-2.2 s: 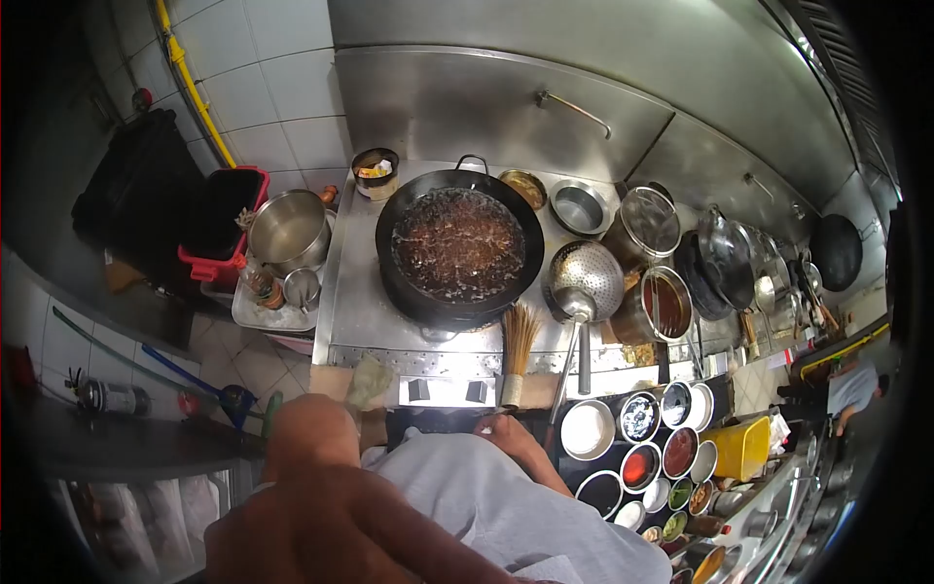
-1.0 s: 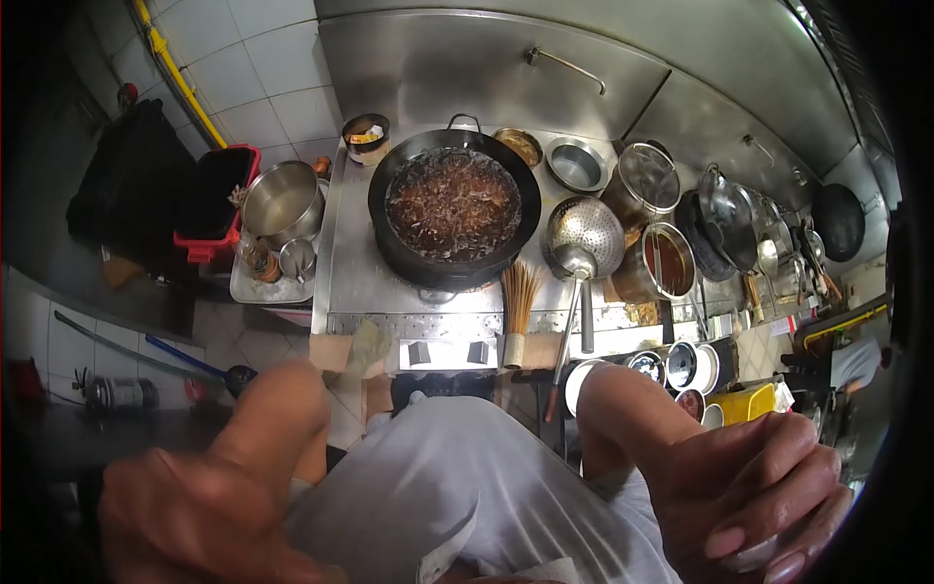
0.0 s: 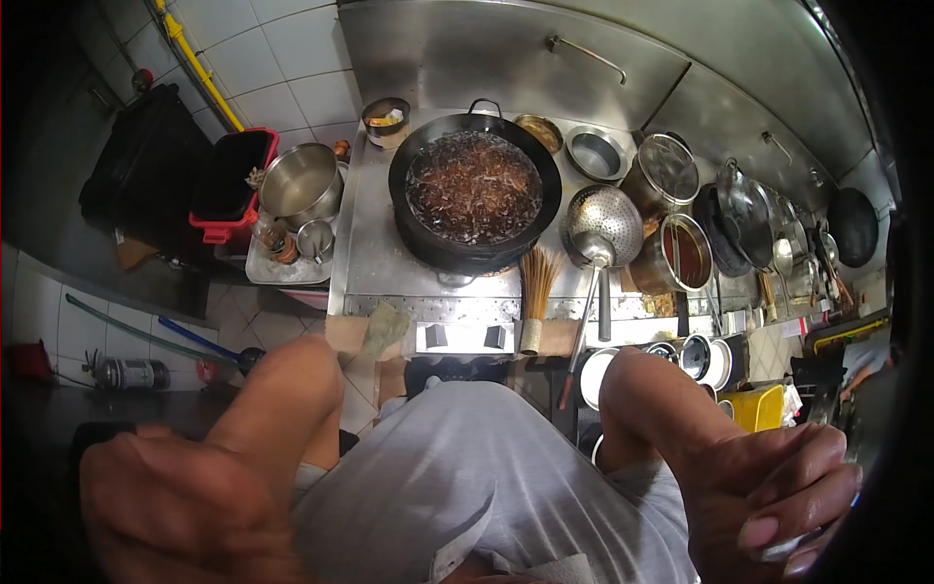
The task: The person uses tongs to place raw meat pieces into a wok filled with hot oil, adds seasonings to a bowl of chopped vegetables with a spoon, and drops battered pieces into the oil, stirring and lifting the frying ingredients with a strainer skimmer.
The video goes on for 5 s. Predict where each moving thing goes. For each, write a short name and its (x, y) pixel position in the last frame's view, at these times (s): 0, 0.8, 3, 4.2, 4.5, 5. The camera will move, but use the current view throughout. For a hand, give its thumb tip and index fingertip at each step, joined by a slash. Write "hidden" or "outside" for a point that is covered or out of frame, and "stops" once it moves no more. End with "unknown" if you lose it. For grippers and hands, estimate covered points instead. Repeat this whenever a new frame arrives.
small white case: (785, 549) (787, 556) hidden (521, 356) (525, 347) (696, 415)

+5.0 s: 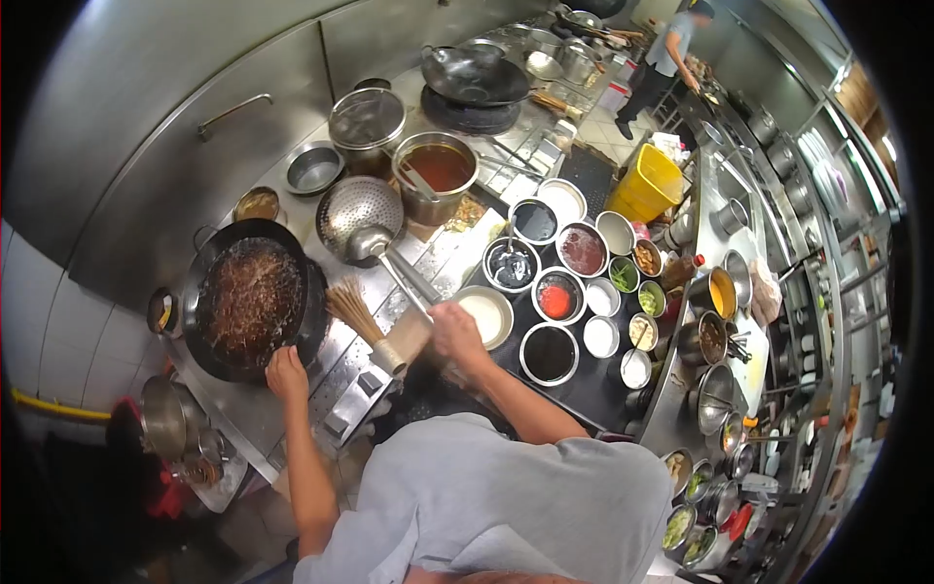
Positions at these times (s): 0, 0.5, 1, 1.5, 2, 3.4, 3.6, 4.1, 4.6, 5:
wire mesh strainer skimmer: (366, 118) (366, 118) (366, 118) (366, 118) (366, 118) (263, 223) (264, 220) (265, 230) (268, 251) (262, 278)
small white case: (530, 307) (743, 171) hidden hidden hidden hidden hidden hidden hidden hidden
right hand: (442, 309)/(437, 316) (728, 135)/(753, 131) (520, 206)/(534, 193) (367, 271)/(372, 260) (428, 162)/(427, 176) (347, 275)/(340, 264) (348, 274)/(341, 264) (349, 279)/(344, 266) (352, 281)/(345, 275) (343, 294)/(337, 291)

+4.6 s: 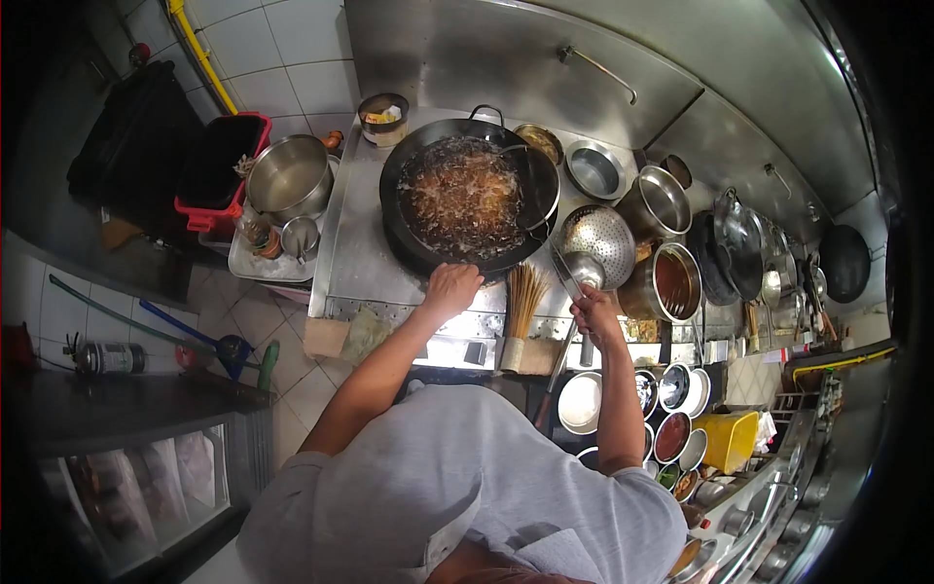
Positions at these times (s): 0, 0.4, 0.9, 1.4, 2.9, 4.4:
wire mesh strainer skimmer: (522, 187) (497, 197) (475, 195) (484, 192) (665, 185) (673, 200)
browned meat pieces: (463, 197) (459, 196) (445, 196) (441, 199) (457, 198) (457, 198)
right hand: (578, 298)/(573, 285) (563, 297)/(558, 287) (540, 305)/(532, 294) (548, 309)/(542, 295) (632, 273)/(632, 273) (538, 358)/(527, 351)

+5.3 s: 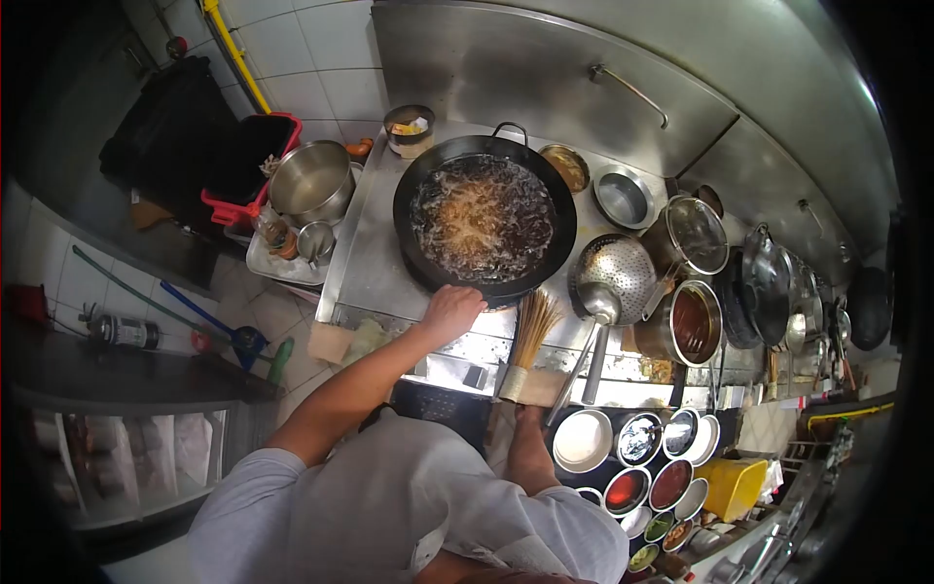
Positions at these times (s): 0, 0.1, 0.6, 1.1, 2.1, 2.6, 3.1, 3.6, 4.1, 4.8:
wire mesh strainer skimmer: (698, 235) (698, 235) (698, 235) (698, 235) (529, 191) (530, 193) (499, 214) (488, 226) (509, 221) (473, 226)
browned meat pieces: (473, 218) (473, 218) (473, 218) (473, 218) (473, 218) (473, 218) (460, 219) (451, 226) (459, 224) (482, 254)
right hand: (541, 385)/(534, 381) (538, 387)/(532, 383) (520, 411)/(514, 411) (675, 307)/(656, 300) (574, 324)/(572, 315) (574, 319)/(573, 310) (563, 331)/(561, 325) (556, 347)/(555, 340) (572, 350)/(569, 340) (530, 353)/(532, 319)

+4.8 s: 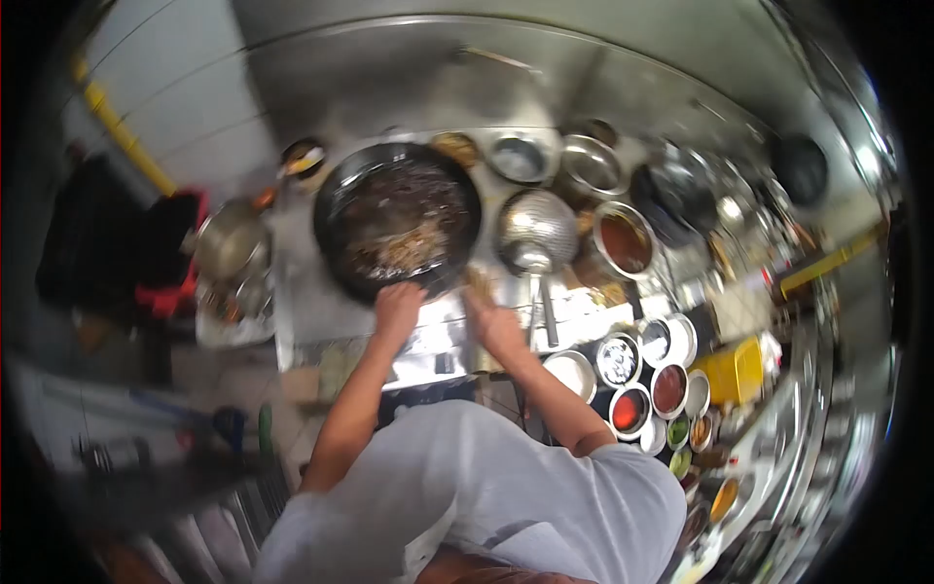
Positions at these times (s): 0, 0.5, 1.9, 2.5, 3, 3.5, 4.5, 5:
small steel bowl: hidden outside outside (475, 401) (362, 189) (378, 125) (589, 565) outside
pale battered food pieces: hidden outside outside (474, 376) (373, 189) (384, 193) stops
left hand: (424, 293)/(417, 296) (425, 313)/(426, 297) (565, 549)/(568, 541) (440, 364)/(429, 364) (361, 179)/(359, 178) (362, 142)/(358, 140) (554, 507)/(547, 503) (514, 496)/(509, 489)
right hand: (480, 318)/(470, 288) (472, 353)/(478, 326) outside (511, 451)/(508, 446) (477, 427)/(473, 420) (503, 445)/(500, 438) (565, 570)/(564, 563) (584, 578)/(579, 567)

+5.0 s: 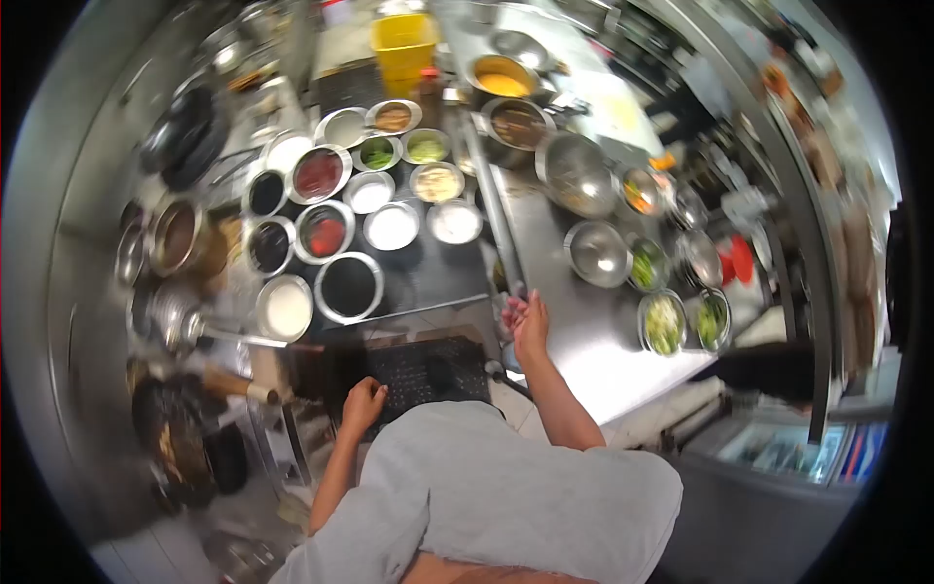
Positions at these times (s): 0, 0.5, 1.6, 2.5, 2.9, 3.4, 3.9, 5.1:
left hand: (383, 389)/(378, 390) (341, 454)/(342, 454) (389, 492)/(392, 494) (377, 490)/(384, 489) stops
right hand: (535, 293)/(522, 295) (316, 403)/(316, 397) (205, 434)/(193, 422) stops

